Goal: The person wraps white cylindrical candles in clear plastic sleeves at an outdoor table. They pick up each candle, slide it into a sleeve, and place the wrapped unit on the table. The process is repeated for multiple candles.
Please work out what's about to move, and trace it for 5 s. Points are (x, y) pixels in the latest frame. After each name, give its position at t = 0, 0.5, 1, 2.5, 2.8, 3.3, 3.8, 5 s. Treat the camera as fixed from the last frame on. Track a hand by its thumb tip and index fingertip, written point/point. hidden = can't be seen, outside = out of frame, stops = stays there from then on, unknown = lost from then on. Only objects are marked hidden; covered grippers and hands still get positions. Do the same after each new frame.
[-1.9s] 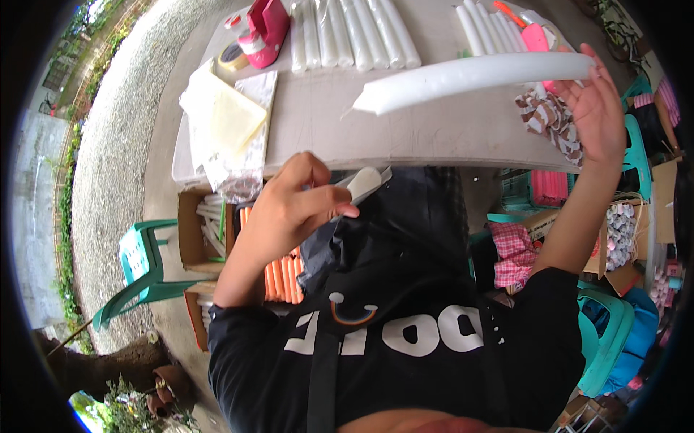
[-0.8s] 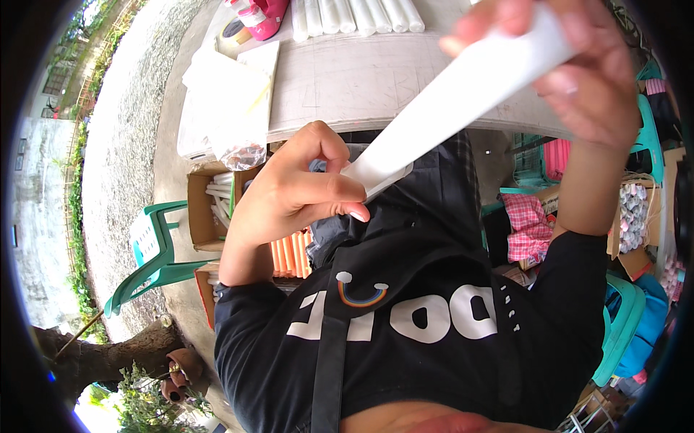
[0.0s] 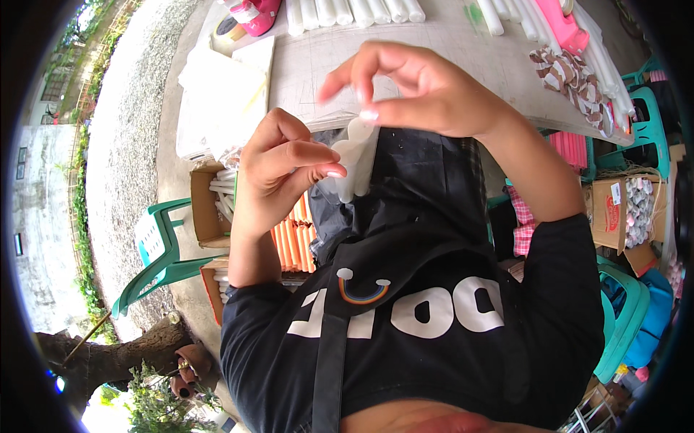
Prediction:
white candle: (364, 152) (367, 138) (388, 122) (381, 180) (383, 181) (383, 179) (384, 178) (402, 133)
white candle: (345, 168) (340, 143) (359, 122) (383, 198) (385, 196) (385, 194) (385, 194) (403, 152)
clear plastic sleeve: (354, 162) (350, 143) (368, 122) (382, 185) (383, 187) (382, 187) (382, 186) (401, 141)
left hand: (343, 174)/(336, 161) (312, 124)/(281, 79) (355, 160)/(360, 140) (357, 172)/(360, 177) (374, 186)/(376, 179) (368, 195)/(376, 177) (367, 194)/(375, 175) (334, 140)/(350, 130)
right hand: (373, 121)/(369, 105) (347, 159)/(333, 122) (375, 83)/(362, 69) (455, 179)/(441, 156) (444, 189)/(437, 175) (445, 177)/(442, 178) (444, 179)/(443, 181) (480, 110)/(474, 106)

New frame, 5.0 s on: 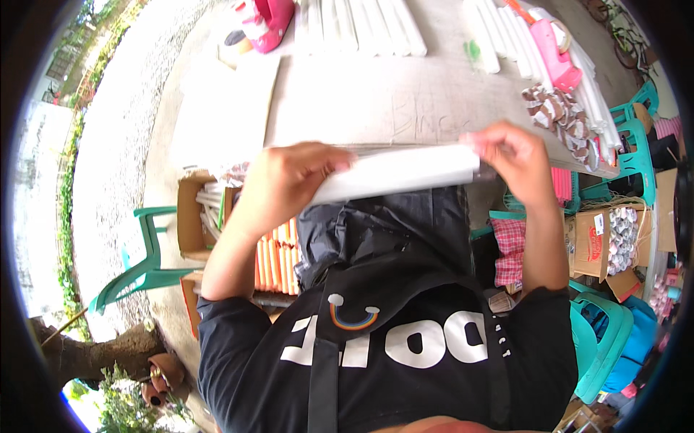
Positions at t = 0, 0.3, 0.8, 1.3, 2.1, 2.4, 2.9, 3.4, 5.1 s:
white candle: (396, 163) (390, 63) (370, 88) (369, 91) (380, 102) (380, 103) (383, 104) (394, 108) (407, 103)
white candle: (396, 182) (392, 72) (374, 103) (370, 108) (381, 121) (381, 121) (384, 122) (398, 126) (410, 119)
clear plastic sleeve: (395, 171) (390, 67) (369, 97) (367, 102) (378, 118) (379, 117) (381, 116) (392, 117) (404, 111)
left hand: (330, 165)/(346, 156) (342, 82)/(351, 74) (351, 130)/(358, 117) (347, 134)/(357, 120) (307, 149)/(307, 139) (304, 150)/(293, 143) (296, 120)/(289, 124) (387, 123)/(374, 123) (393, 117)/(379, 120)
right hand: (472, 145)/(467, 140) (448, 67)/(444, 61) (462, 126)/(473, 92) (431, 131)/(438, 105) (453, 139)/(453, 122) (455, 136)/(459, 113) (459, 121)/(460, 116) (463, 123)/(469, 120) (580, 87)/(590, 82)

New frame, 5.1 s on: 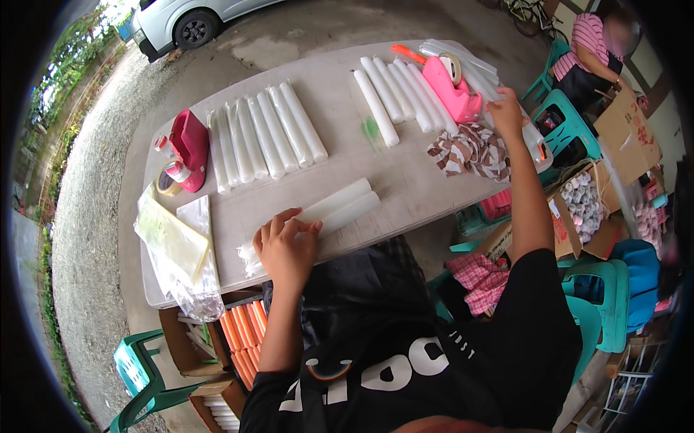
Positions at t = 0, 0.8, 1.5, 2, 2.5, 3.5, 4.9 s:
white candle: (323, 207) (323, 203) (313, 207) (319, 207) (316, 209) (314, 213) (290, 220)
white candle: (331, 221) (331, 218) (324, 220) (331, 219) (329, 221) (328, 224) (292, 239)
clear plastic sleeve: (323, 215) (324, 212) (315, 214) (324, 214) (321, 217) (318, 220) (291, 231)
left hand: (315, 224)/(305, 231) (313, 221)/(304, 228) (316, 218)/(306, 225) (321, 217)/(311, 225) (321, 219)/(312, 225) (254, 259)/(252, 262) (366, 224)/(342, 185)
right hand: (486, 101)/(496, 90) (475, 98)/(477, 100) (393, 139)/(391, 135) (352, 198)/(364, 198) (365, 196)/(361, 182) (278, 246)/(250, 213) (380, 226)/(381, 201)

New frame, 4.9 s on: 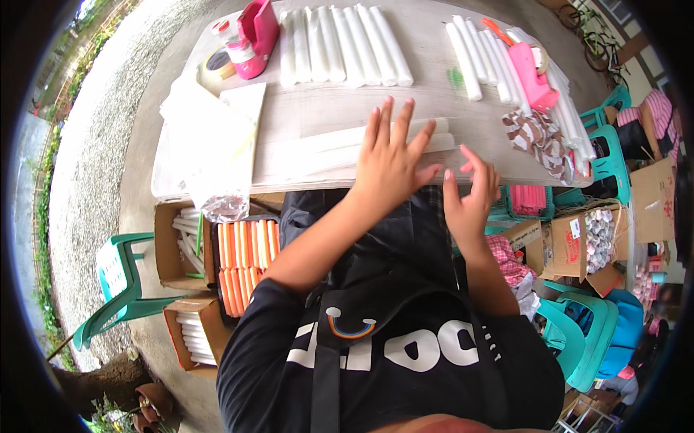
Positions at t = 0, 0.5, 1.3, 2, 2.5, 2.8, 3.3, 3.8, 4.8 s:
white candle: (358, 136) (402, 228) (363, 247) (343, 253) (342, 261) (346, 258) (315, 217) (316, 215) (325, 202)
white candle: (352, 157) (403, 248) (342, 254) (325, 258) (325, 263) (329, 262) (307, 231) (307, 229) (313, 219)
clear plastic sleeve: (355, 147) (402, 238) (353, 244) (334, 251) (333, 259) (337, 258) (309, 222) (311, 220) (319, 208)
left hand: (434, 167)/(430, 118) (385, 256)/(424, 209) (356, 239)/(333, 218) (321, 232)/(322, 227) (320, 243)/(318, 216) (342, 266)/(339, 246) (275, 225)/(261, 211) (285, 221)/(272, 207) (331, 227)/(319, 212)
right hand: (449, 173)/(462, 147) (409, 239)/(422, 193) (361, 248)/(373, 213) (346, 225)/(347, 215) (347, 237)/(339, 229) (354, 257)/(353, 247) (560, 84)/(566, 87) (552, 86)/(554, 83) (338, 208)/(346, 188)

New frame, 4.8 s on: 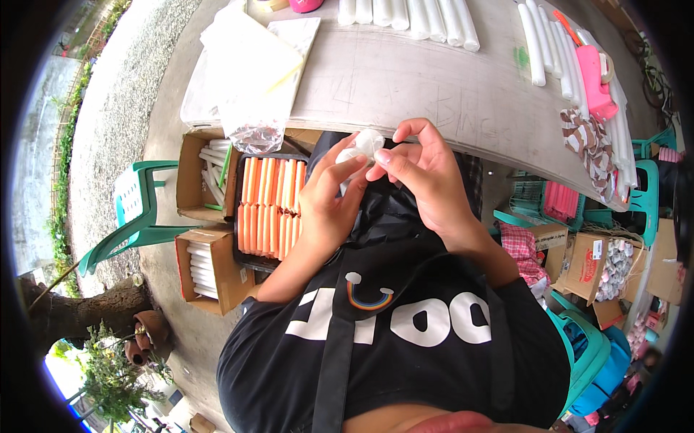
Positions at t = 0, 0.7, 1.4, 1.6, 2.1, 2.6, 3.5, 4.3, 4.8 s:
white candle: (367, 147) (362, 155) (151, 190) (312, 36) outside outside stops
white candle: (350, 162) (351, 174) (128, 199) (289, 50) outside outside stops
clear plastic sleeve: (359, 153) (358, 164) (140, 194) (300, 43) outside outside stops
clear plastic sleeve: hidden hidden hidden hidden hidden hidden (387, 175) (405, 216) (409, 214)
left hand: (366, 176)/(358, 157) (367, 188)/(359, 146) (209, 167)/(130, 142) (270, 35)/(284, 7) outside (253, 64)/(250, 56) (383, 215)/(386, 203) (398, 203)/(393, 171) (394, 188)/(393, 179)
right hand: (381, 155)/(392, 137) (365, 164)/(389, 158) (433, 175)/(433, 173) (431, 183)/(431, 180) (467, 198)/(467, 192) (452, 190)/(453, 185) (413, 204)/(415, 177) (429, 194)/(438, 184) (413, 194)/(426, 181)

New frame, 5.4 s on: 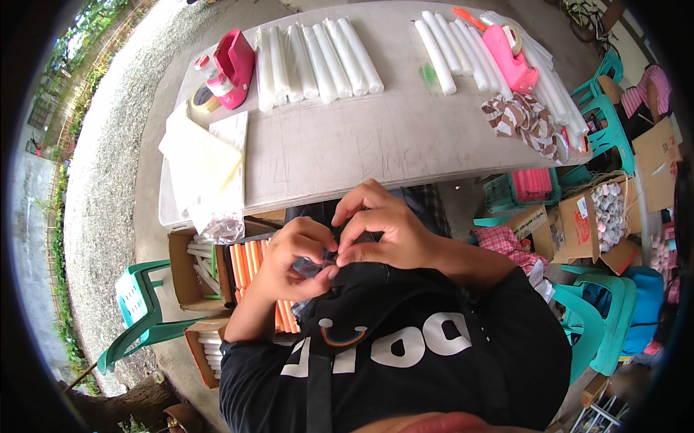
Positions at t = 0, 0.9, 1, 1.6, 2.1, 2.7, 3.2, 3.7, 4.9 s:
clear plastic sleeve: (329, 260) (266, 271) (293, 245) (322, 283) (334, 279) (351, 248) (350, 240) (354, 239) (362, 272)
white candle: (436, 56) (455, 49) (449, 59) (399, 198) (378, 227) (362, 234) (346, 246) (348, 244) (353, 277)
white candle: (444, 42) (444, 42) (444, 42) (444, 42) (444, 42) (444, 42) (444, 42) (454, 41) (441, 208)
left hand: (336, 264)/(320, 263) (276, 274)/(261, 267) (297, 268)/(287, 259) (339, 266)/(340, 260) (351, 275)/(348, 267) (359, 279)/(354, 267) (349, 270)/(342, 260) (356, 276)/(348, 260) (355, 309)/(356, 293)
right hand: (341, 266)/(347, 248) (517, 75)/(504, 79) (520, 79)/(506, 84) (457, 126)/(449, 154) (419, 200)/(410, 186) (370, 241)/(372, 216) (382, 139)/(377, 121) (469, 47)/(475, 48) (551, 179)/(520, 151)

